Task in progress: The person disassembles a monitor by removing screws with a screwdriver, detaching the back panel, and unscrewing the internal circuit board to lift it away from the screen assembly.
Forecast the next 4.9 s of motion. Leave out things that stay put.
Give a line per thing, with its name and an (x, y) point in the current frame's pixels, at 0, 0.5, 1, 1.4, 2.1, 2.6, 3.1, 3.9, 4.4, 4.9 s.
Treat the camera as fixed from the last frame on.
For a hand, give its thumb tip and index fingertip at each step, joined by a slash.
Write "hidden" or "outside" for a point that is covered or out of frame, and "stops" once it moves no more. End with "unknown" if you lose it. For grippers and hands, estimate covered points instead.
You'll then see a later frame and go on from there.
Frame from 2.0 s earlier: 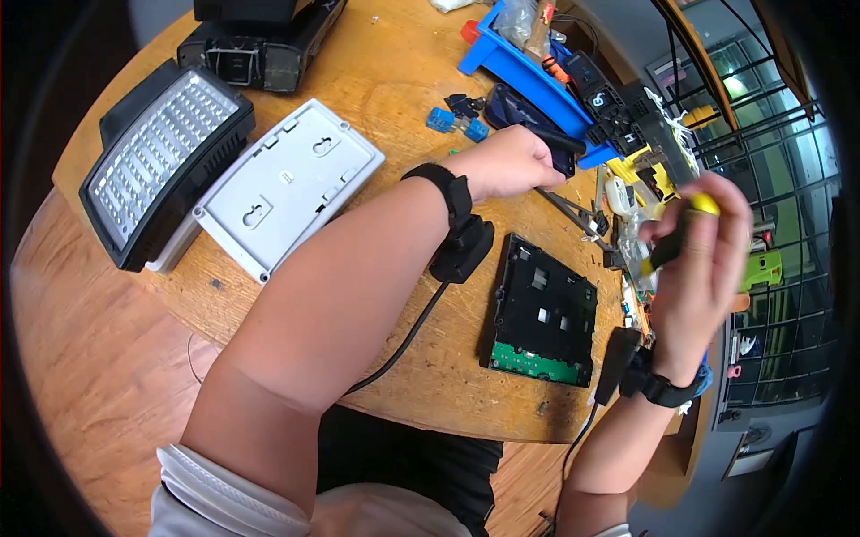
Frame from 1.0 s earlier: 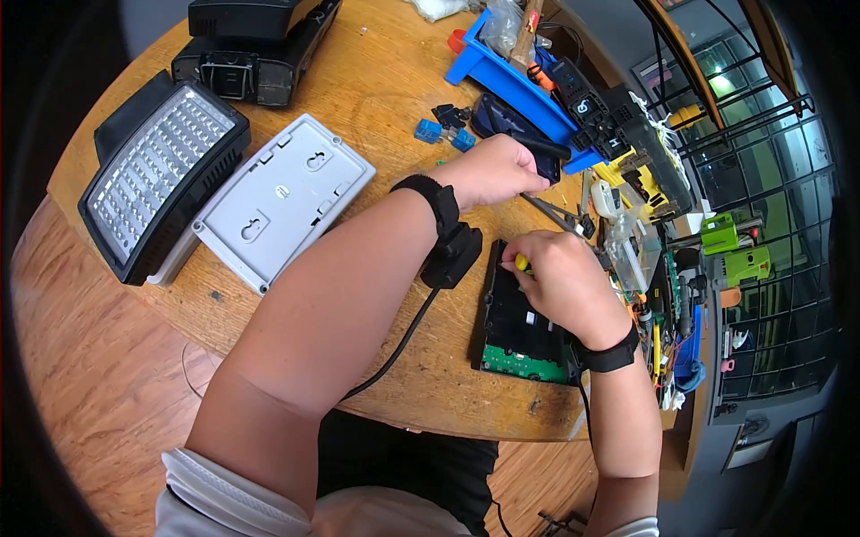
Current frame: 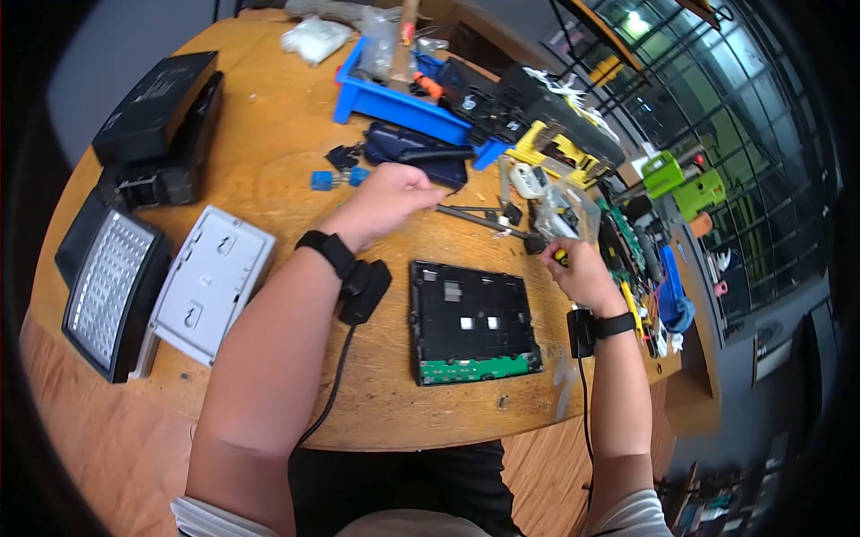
yellow and dark green screwdriver: (560, 256) (570, 303) (608, 300) (576, 316) (528, 343) (520, 349) (515, 351) (515, 339) (513, 328) (512, 327)
right hand: (551, 260)/(551, 256) (555, 309)/(556, 306) (594, 296)/(595, 267) (592, 320)/(600, 299) (545, 339)/(556, 318) (526, 364)/(533, 313) (523, 370)/(549, 343) (543, 339)/(555, 311) (539, 324)/(545, 293) (538, 329)/(544, 285)

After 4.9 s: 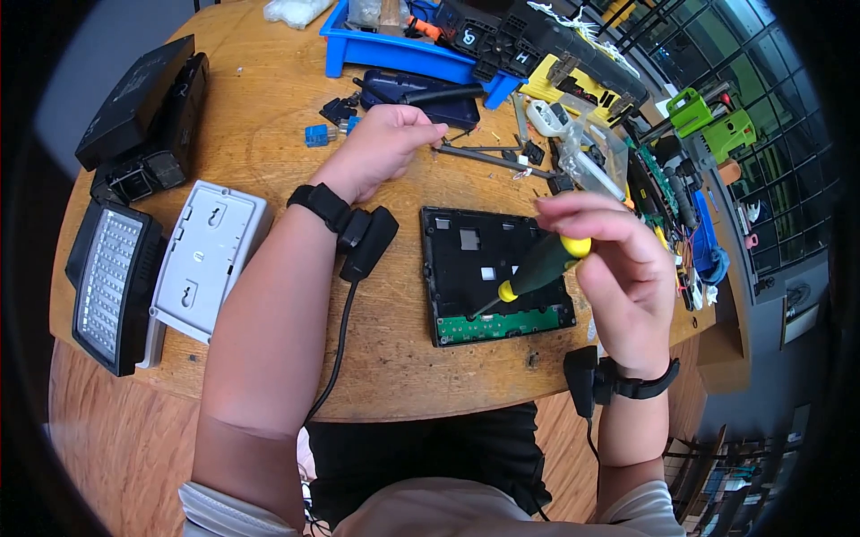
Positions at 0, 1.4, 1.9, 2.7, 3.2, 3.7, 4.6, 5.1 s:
yellow and dark green screwdriver: (531, 275) (531, 269) (502, 316) (482, 322) (475, 331) (603, 244) (613, 248) (661, 215)
right hand: (563, 277)/(567, 221) (572, 263)/(572, 209) (502, 322)/(492, 307) (497, 317)/(491, 310) (494, 319)/(495, 317) (589, 256)/(587, 249) (599, 255)/(606, 250) (629, 199)/(627, 195)

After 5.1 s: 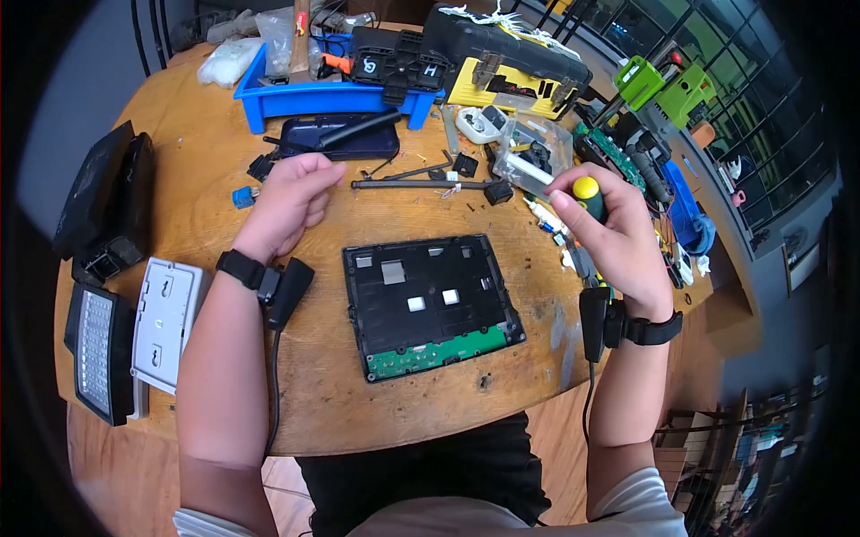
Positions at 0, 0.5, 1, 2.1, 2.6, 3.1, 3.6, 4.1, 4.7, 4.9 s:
yellow and dark green screwdriver: (591, 208) (604, 203) (556, 199) (500, 295) (507, 296) (510, 299) (523, 282) (503, 288) (506, 277) (509, 276)
left hand: (339, 165)/(332, 181) (335, 164)/(329, 180) (369, 208)/(353, 216) (373, 311)/(338, 279) stops
right hand: (546, 200)/(547, 195) (620, 174)/(612, 154) (541, 197)/(548, 185) (499, 328)/(499, 294) (498, 326)/(498, 295) (501, 321)/(505, 294) (516, 323)/(507, 282) (515, 318)/(498, 279) stops

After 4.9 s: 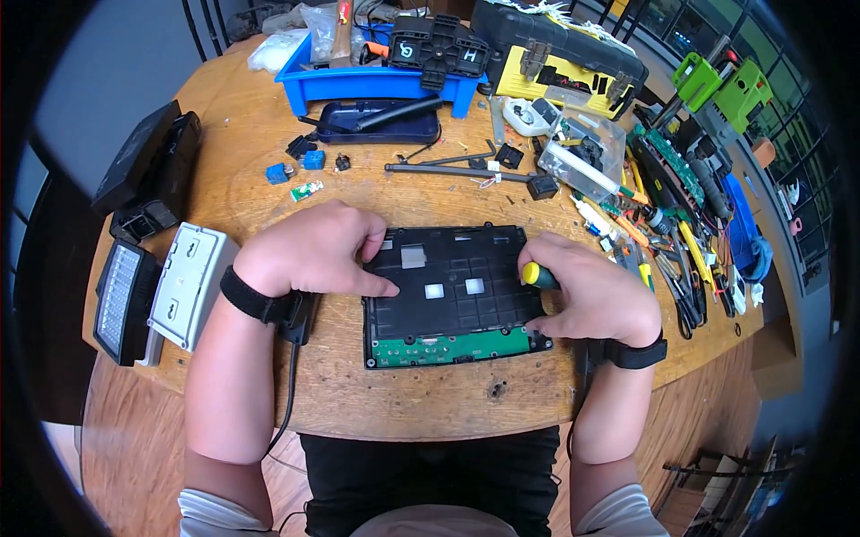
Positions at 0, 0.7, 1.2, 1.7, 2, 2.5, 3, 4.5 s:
yellow and dark green screwdriver: (539, 275) (577, 274) (550, 275) (551, 274) (552, 272) (551, 276) (558, 272) (604, 189)
black plastic back panel with cutouts: (449, 281) (451, 270) (446, 279) (447, 279) (445, 280) (444, 280) (447, 276) (431, 149)
left hand: (384, 293)/(354, 259) (392, 264)/(357, 256) (363, 254)/(381, 228) (358, 254)/(383, 235) (356, 255)/(380, 239) (353, 256)/(378, 240) (350, 247)/(377, 230) (372, 183)/(370, 177)
right hand: (539, 325)/(526, 271) (544, 320)/(537, 279) (534, 326)/(532, 287) (536, 332)/(525, 287) (535, 328)/(527, 292) (532, 324)/(524, 291) (536, 316)/(526, 285) (590, 187)/(583, 161)

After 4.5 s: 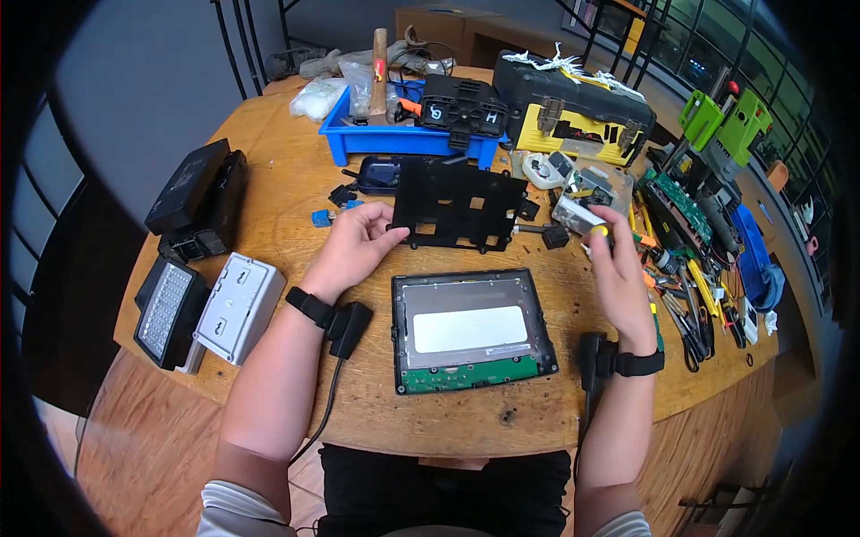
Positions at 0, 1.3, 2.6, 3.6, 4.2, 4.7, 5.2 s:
yellow and dark green screwdriver: (603, 238) (473, 339) (456, 362) (431, 362) (441, 368) (445, 376) (459, 387)
left hand: (406, 232)/(404, 228) (405, 241)/(399, 213) (421, 312)/(431, 240) (422, 343)/(464, 310) stops
right hand: (590, 237)/(586, 214) (474, 389)/(525, 298) (467, 423)/(504, 353) (442, 411)/(474, 359) (460, 404)/(496, 366) (462, 419)/(502, 392) (454, 439)/(476, 406)

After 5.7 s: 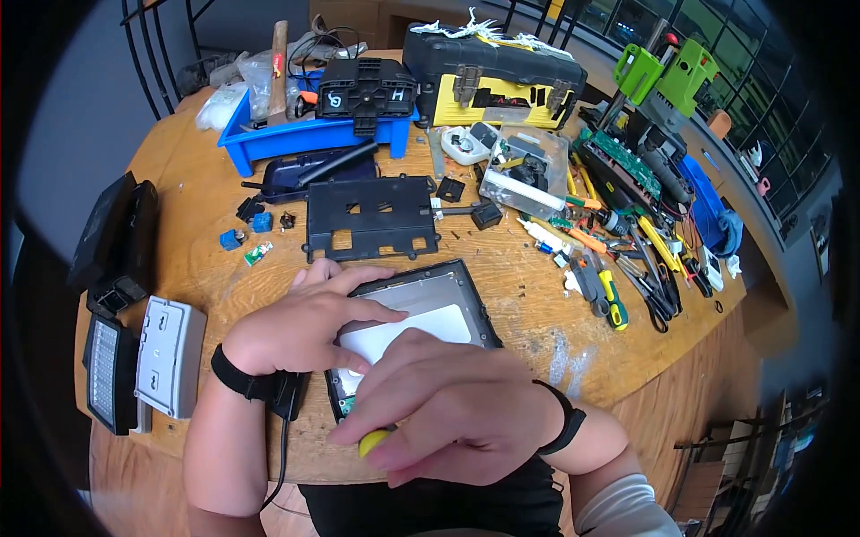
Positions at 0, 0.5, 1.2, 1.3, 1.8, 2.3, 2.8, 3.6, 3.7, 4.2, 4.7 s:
yellow and dark green screwdriver: (375, 440) (378, 446) (375, 441) (392, 432) (407, 403) (372, 417) (355, 383) (489, 300) (457, 345) (452, 354) (496, 311)
left hand: (362, 359)/(395, 326) (362, 362)/(396, 325) (358, 370)/(399, 324) (359, 371)/(399, 324) (359, 366)/(393, 325) (360, 366)/(391, 320) (354, 365)/(394, 319) (355, 363)/(394, 318) (354, 364)/(393, 320) (354, 361)/(393, 318) (356, 391)/(389, 320)
right hand: (385, 497)/(378, 469) (392, 501)/(384, 467) (394, 493)/(382, 476) (398, 480)/(389, 461) (400, 459)/(424, 417) (387, 455)/(416, 442) (381, 431)/(415, 377) (450, 326)/(449, 297) (438, 369)/(436, 350) (442, 372)/(435, 356) (563, 354)/(557, 220)

